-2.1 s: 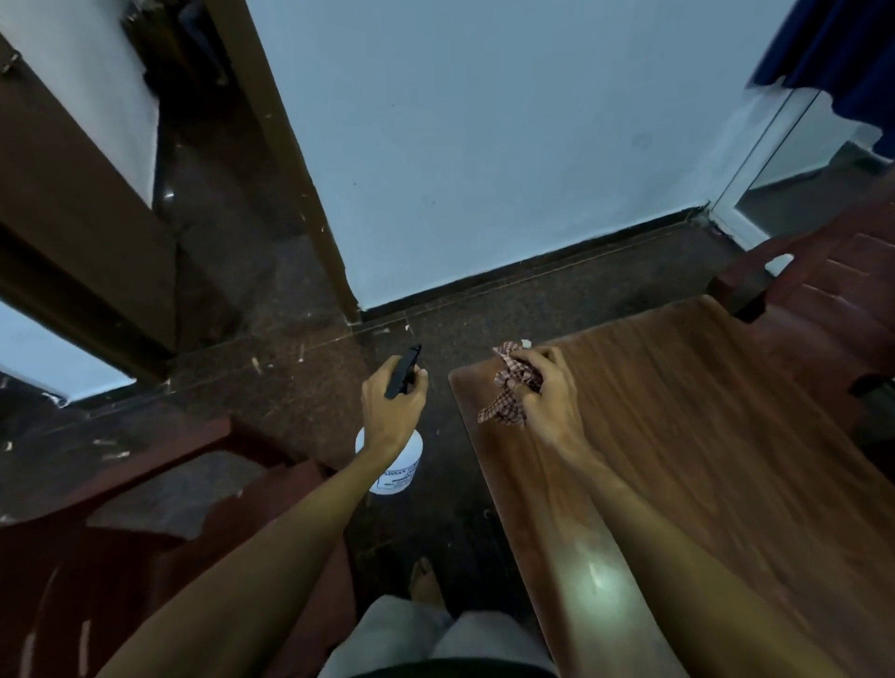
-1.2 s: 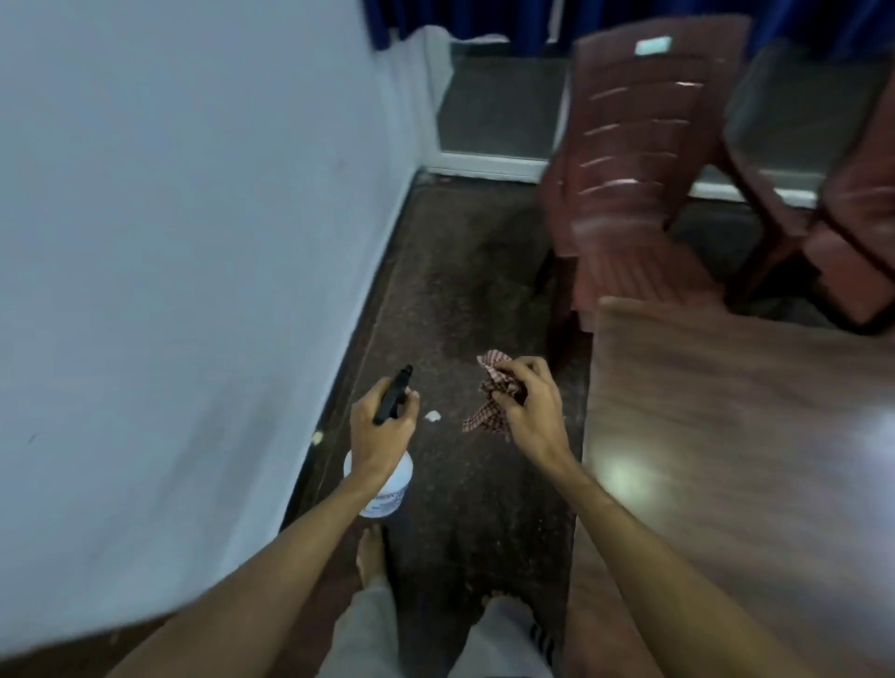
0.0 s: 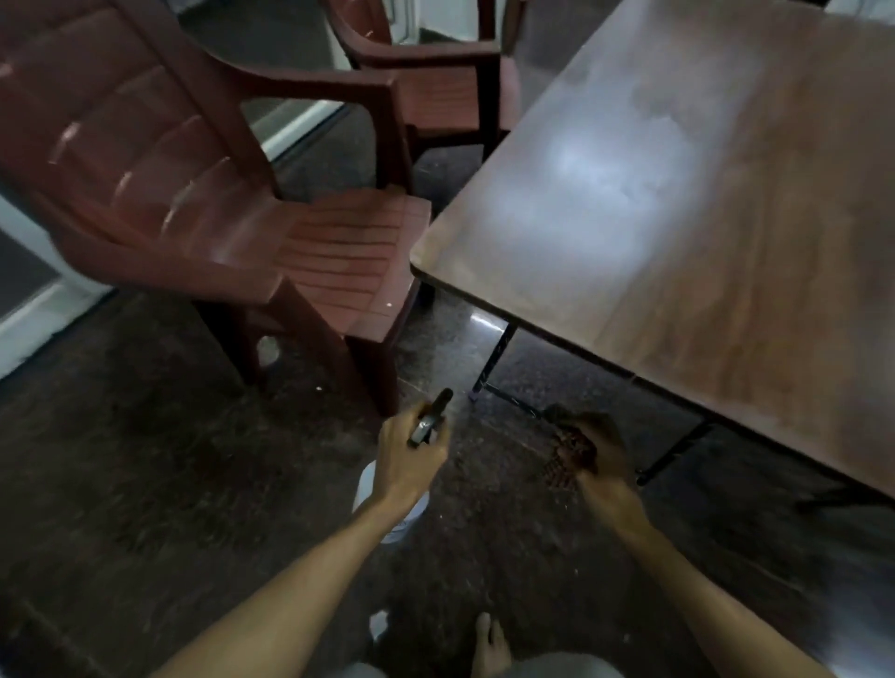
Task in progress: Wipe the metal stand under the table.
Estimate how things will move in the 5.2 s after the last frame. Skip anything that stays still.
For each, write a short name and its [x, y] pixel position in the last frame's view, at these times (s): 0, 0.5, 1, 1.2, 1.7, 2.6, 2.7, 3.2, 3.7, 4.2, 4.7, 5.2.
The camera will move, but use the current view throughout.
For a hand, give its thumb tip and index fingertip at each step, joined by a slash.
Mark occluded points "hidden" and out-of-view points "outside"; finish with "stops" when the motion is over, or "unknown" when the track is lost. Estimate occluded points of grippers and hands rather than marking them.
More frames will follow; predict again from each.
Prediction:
white spray bottle with black nozzle: [396, 489] [463, 415] [556, 436] [590, 445] [616, 443] [603, 442] [600, 451] [574, 484] [562, 470] [558, 472] [548, 488] [518, 481]
red checkered cloth: [569, 453] [550, 395] [673, 447] [721, 458] [746, 441] [734, 405] [717, 431] [718, 477] [680, 447] [648, 481] [658, 487] [634, 479]
left hand: [445, 420]/[443, 427] [497, 374]/[491, 381] [606, 404]/[597, 410] [651, 415]/[634, 429] [690, 424]/[676, 427] [665, 421]/[657, 424] [659, 429]/[651, 433] [629, 471]/[619, 476] [614, 456]/[609, 458] [610, 457]/[604, 459] [599, 478]/[590, 481] [568, 460]/[559, 468]
right hand: [565, 448]/[554, 426] [557, 401]/[555, 384] [682, 444]/[690, 431] [731, 456]/[745, 442] [757, 442]/[772, 424] [737, 409]/[741, 396] [721, 437]/[717, 417] [718, 475]/[732, 464] [674, 452]/[683, 438] [649, 479]/[647, 475] [654, 494]/[660, 483] [634, 487]/[636, 473]

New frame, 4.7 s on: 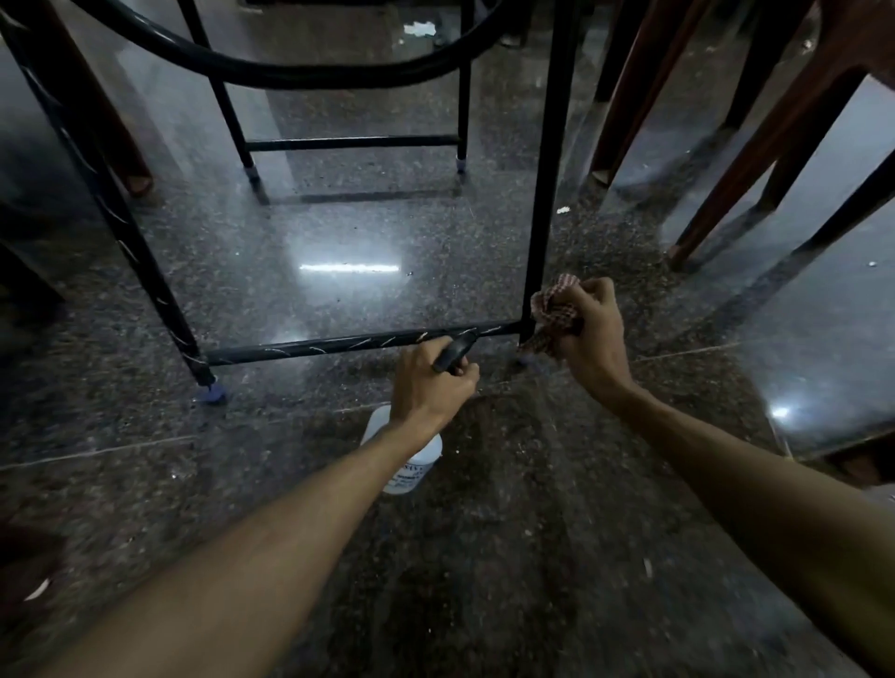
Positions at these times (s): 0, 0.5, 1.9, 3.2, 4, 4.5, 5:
white spray bottle with black nozzle: [407, 442] [349, 473] [180, 521] [119, 554] [94, 497] outside outside
red checkered cloth: [554, 315] [519, 332] [324, 341] [225, 353] [209, 275] [71, 54] outside
left hand: [471, 364]/[461, 377] [409, 373]/[401, 395] [222, 400]/[215, 417] [134, 431]/[123, 448] [97, 370]/[89, 396] outside outside
right hand: [556, 330]/[553, 307] [525, 343]/[515, 319] [348, 389]/[312, 331] [255, 406]/[232, 380] [241, 311]/[192, 272] [124, 96]/[31, 13] [104, 105]/outside

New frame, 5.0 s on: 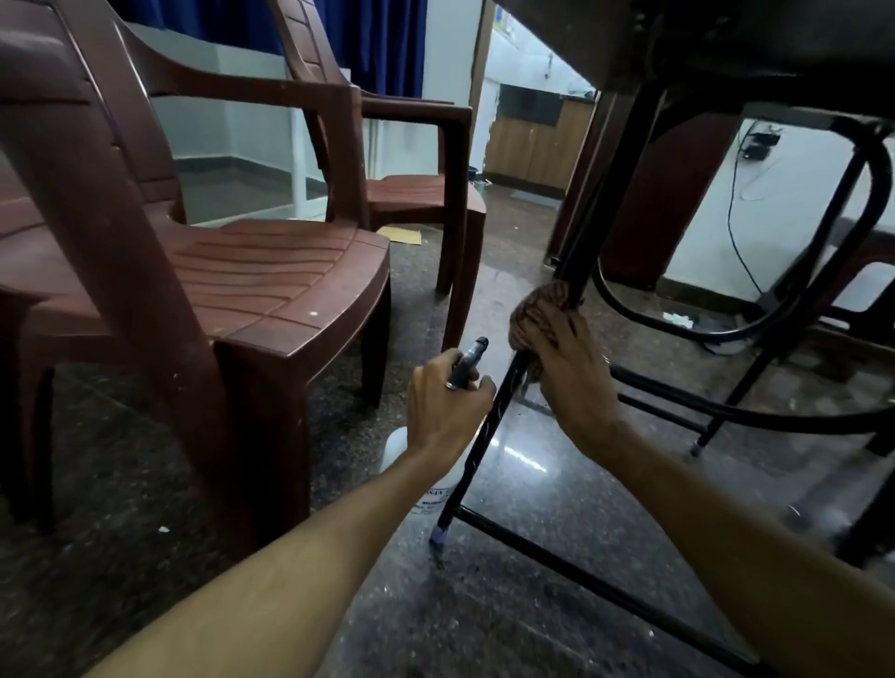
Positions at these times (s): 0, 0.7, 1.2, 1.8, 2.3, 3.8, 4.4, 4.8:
white spray bottle with black nozzle: [427, 459] [446, 462] [436, 471] [404, 507] [398, 557] [360, 634] [366, 637] [430, 647]
red checkered cloth: [538, 322] [564, 357] [571, 366] [515, 420] [509, 455] [499, 514] [476, 519] [537, 543]
left hand: [485, 376]/[473, 390] [503, 384]/[497, 390] [495, 391]/[486, 402] [456, 435]/[450, 444] [450, 472]/[439, 491] [414, 544]/[402, 564] [421, 546]/[414, 555] [490, 567]/[482, 576]
right hand: [553, 377]/[535, 328] [554, 357]/[535, 347] [573, 366]/[562, 348] [508, 419]/[512, 408] [503, 450]/[509, 441] [490, 548]/[490, 513] [471, 559]/[456, 532] [542, 587]/[524, 555]

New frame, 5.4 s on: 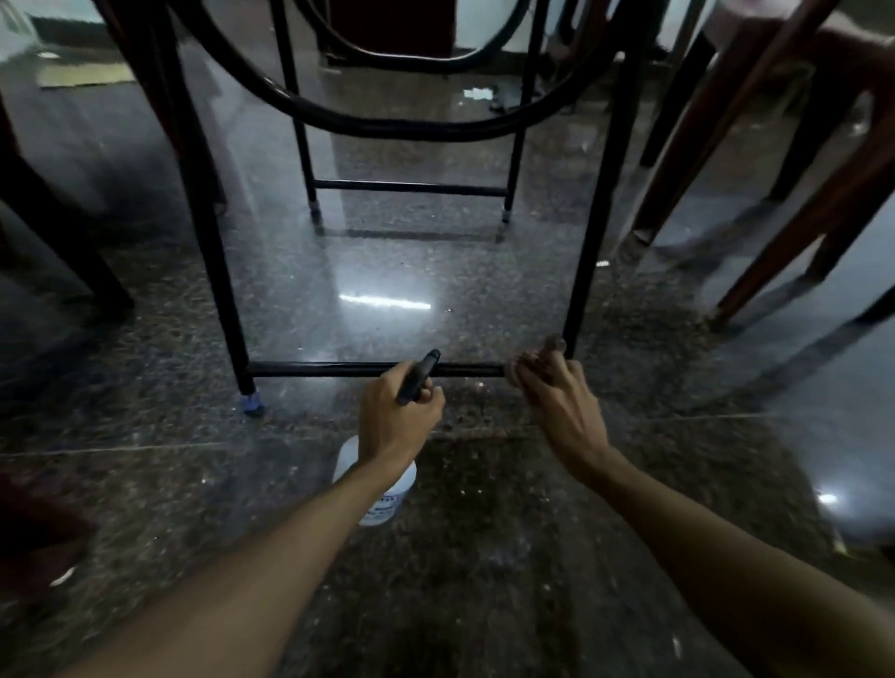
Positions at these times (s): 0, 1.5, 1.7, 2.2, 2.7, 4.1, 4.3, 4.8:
white spray bottle with black nozzle: [379, 472] [454, 278] [448, 272] [269, 370] hidden hidden outside outside
red checkered cloth: [537, 363] [622, 101] [657, 33] [499, 202] hidden outside outside outside
left hand: [433, 386]/[427, 394] [539, 131]/[539, 136] [536, 118]/[540, 115] [353, 137]/[348, 141] unknown
right hand: [532, 398]/[515, 363] [607, 134]/[585, 102] [634, 69]/[614, 44] [522, 163]/[483, 133] unknown

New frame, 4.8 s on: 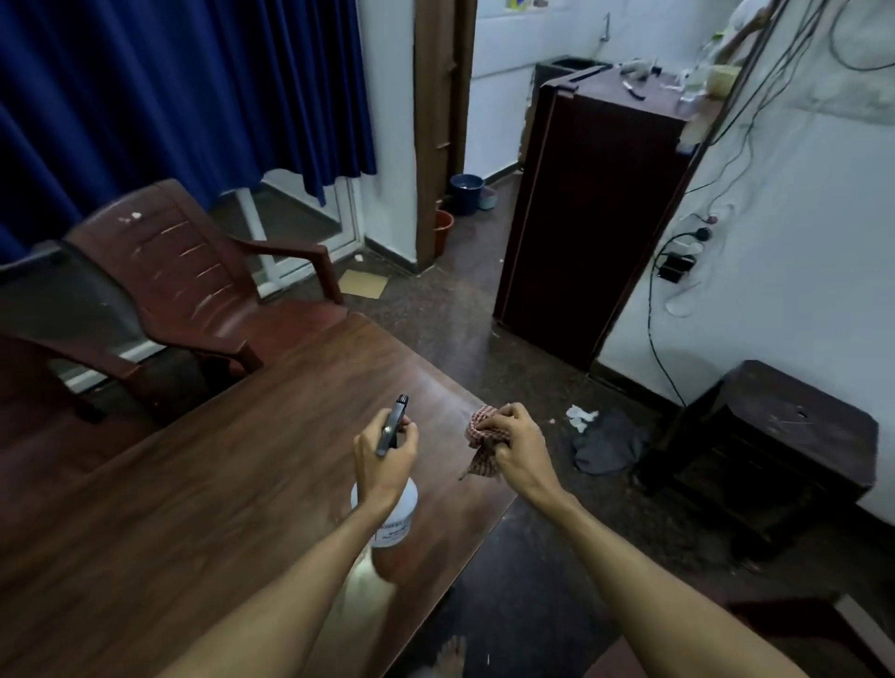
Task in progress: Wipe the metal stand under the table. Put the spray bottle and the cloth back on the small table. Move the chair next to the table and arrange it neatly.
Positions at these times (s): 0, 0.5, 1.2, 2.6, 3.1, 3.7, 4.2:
white spray bottle with black nozzle: [385, 503] [405, 460] [430, 466] [431, 477] stops
red checkered cloth: [484, 440] [461, 415] [455, 430] [467, 441] stops
left hand: [407, 426]/[405, 438] [399, 397]/[404, 407] [429, 429]/[398, 432] [888, 612]/outside outside outside outside
right hand: [506, 448]/[480, 430] [478, 406]/[450, 405] [472, 421]/[441, 428] [798, 577]/[794, 616] outside outside outside

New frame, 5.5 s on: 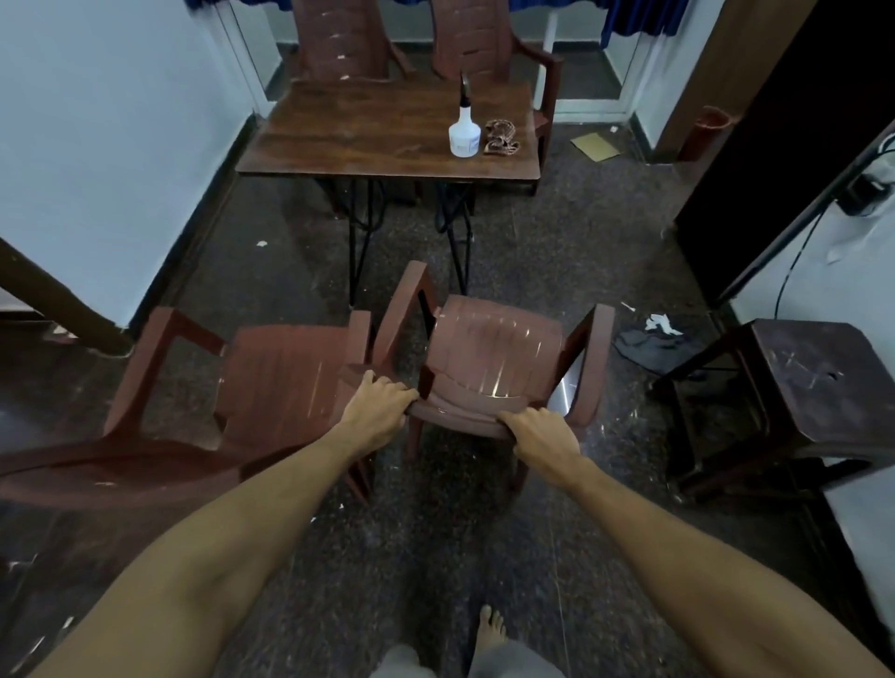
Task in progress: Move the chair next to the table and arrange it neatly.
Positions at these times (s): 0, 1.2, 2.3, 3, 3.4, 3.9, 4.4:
maroon plastic armchair: [487, 366] [482, 317] [490, 320] stops
maroon plastic armchair: [238, 412] [238, 412] [238, 412] [256, 409] [272, 369] [279, 323] [283, 307]
left hand: [399, 410]/[413, 394] [438, 341]/[455, 330] [265, 371]/[274, 337] [40, 499]/[98, 463] [81, 424]/[134, 403] [121, 342]/[166, 330] [128, 322]/[171, 312]
right hand: [523, 438]/[502, 419] [555, 338]/[526, 325] [288, 378]/[320, 340] [148, 503]/[152, 476] [184, 426]/[184, 415] [215, 346]/[210, 337] [219, 328]/[212, 316]

